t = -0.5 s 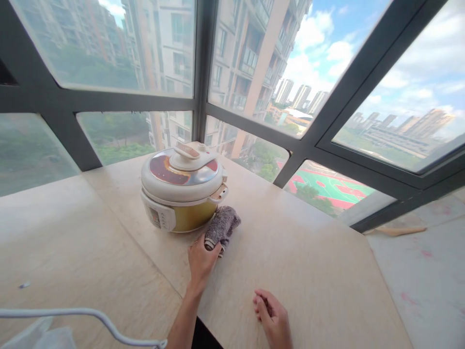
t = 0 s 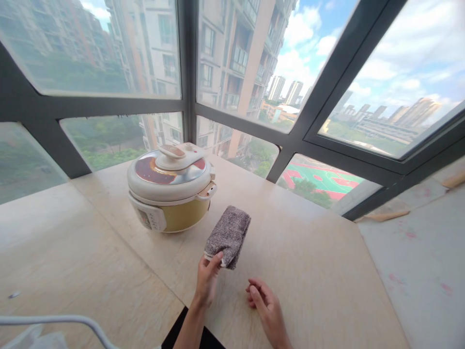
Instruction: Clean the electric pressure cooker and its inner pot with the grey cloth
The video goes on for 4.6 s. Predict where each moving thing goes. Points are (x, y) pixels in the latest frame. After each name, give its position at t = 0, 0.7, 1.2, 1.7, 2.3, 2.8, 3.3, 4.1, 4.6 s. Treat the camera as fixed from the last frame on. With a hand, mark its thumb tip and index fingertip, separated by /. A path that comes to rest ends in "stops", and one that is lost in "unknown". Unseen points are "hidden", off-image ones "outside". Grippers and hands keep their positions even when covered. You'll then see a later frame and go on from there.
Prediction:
grey cloth: (229, 236) (287, 281) (309, 293) (318, 304) (402, 348) outside outside outside hidden
left hand: (221, 251)/(222, 246) (265, 286)/(272, 293) (281, 298)/(273, 274) (283, 310)/(288, 291) (282, 308)/(284, 295) (281, 307)/(284, 300) (276, 304)/(283, 301) (273, 303)/(278, 305) (180, 230)/(184, 229)
right hand: (253, 286)/(247, 281) (299, 289)/(271, 278) (300, 297)/(294, 284) (309, 302)/(299, 286) outside/(403, 338) outside/(392, 345) (338, 347)/(324, 324) (369, 342)/(357, 329) (302, 273)/(295, 287)

